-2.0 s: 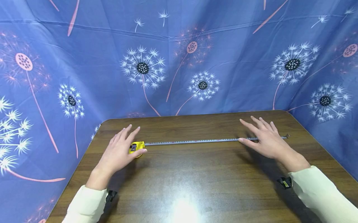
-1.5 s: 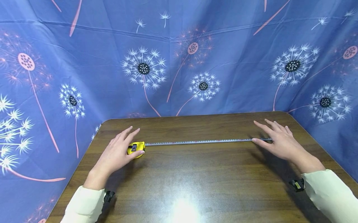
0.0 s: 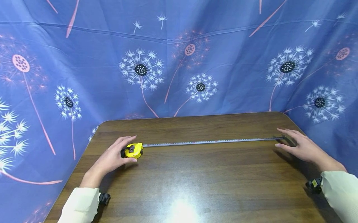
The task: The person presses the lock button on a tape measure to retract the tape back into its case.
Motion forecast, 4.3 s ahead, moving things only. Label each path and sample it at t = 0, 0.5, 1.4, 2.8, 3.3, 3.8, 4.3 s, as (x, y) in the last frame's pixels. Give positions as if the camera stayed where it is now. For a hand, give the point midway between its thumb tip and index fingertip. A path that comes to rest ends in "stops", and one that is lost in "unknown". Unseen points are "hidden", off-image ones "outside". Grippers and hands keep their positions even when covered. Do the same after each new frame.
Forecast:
yellow tape measure: (134, 150) (134, 150) (134, 150) (133, 152) (133, 152) (127, 150) (124, 146)
left hand: (139, 149) (139, 150) (138, 151) (139, 154) (138, 154) (133, 151) (129, 148)
right hand: (283, 138) (284, 139) (285, 139) (287, 140) (288, 139) (289, 135) (289, 131)

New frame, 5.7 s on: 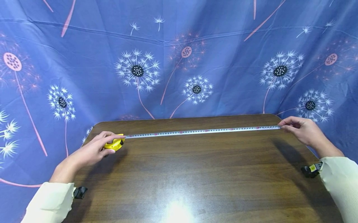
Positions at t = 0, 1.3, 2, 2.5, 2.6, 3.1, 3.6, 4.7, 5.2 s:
right hand: (288, 126) (290, 125) (289, 126) (287, 126) (286, 126) (287, 126) (284, 127) (280, 127) (276, 127)

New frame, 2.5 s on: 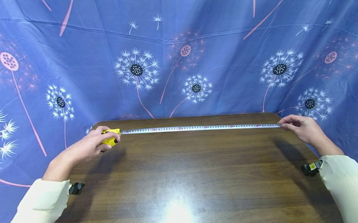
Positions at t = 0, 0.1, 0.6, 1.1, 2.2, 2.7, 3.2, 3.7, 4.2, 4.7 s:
yellow tape measure: (111, 138) (111, 138) (112, 139) (113, 139) (113, 141) (114, 141) (115, 142) (116, 143) stops
right hand: (287, 124) (286, 124) (287, 125) (284, 126) (280, 126) (276, 126) (274, 127) (271, 127) (268, 128) (265, 129)

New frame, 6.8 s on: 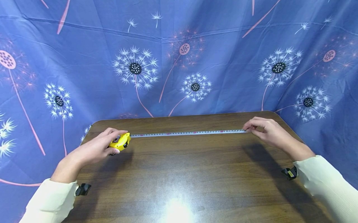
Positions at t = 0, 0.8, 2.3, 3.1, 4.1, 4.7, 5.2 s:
yellow tape measure: (120, 142) (121, 142) (124, 141) (126, 141) (130, 141) stops
left hand: (125, 143) (125, 142) (129, 142) (131, 142) (135, 143) stops
right hand: (252, 131) (249, 130) (239, 132) (235, 132) (230, 133) (227, 134) (225, 134)

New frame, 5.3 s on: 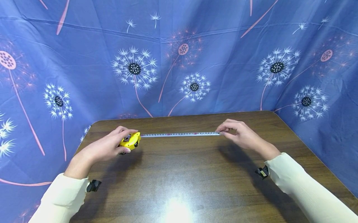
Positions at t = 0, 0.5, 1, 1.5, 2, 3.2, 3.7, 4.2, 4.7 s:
yellow tape measure: (130, 141) (131, 142) (133, 142) (134, 142) (135, 143) (139, 143) (141, 143) (143, 144) (145, 144)
left hand: (136, 143) (136, 142) (139, 143) (139, 143) (141, 144) (146, 144) (147, 144) (149, 145) (151, 145)
right hand: (223, 134) (222, 134) (220, 132) (219, 131) (217, 131) (213, 132) (211, 133) (208, 135) (207, 136)

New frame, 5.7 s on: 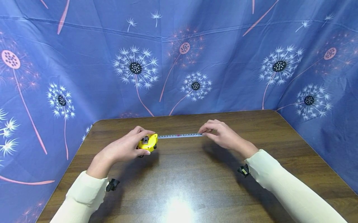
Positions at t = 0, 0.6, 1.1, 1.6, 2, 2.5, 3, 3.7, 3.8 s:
right hand: (205, 135) (203, 134) (203, 134) (203, 134) (202, 134) (201, 134) (200, 133) stops

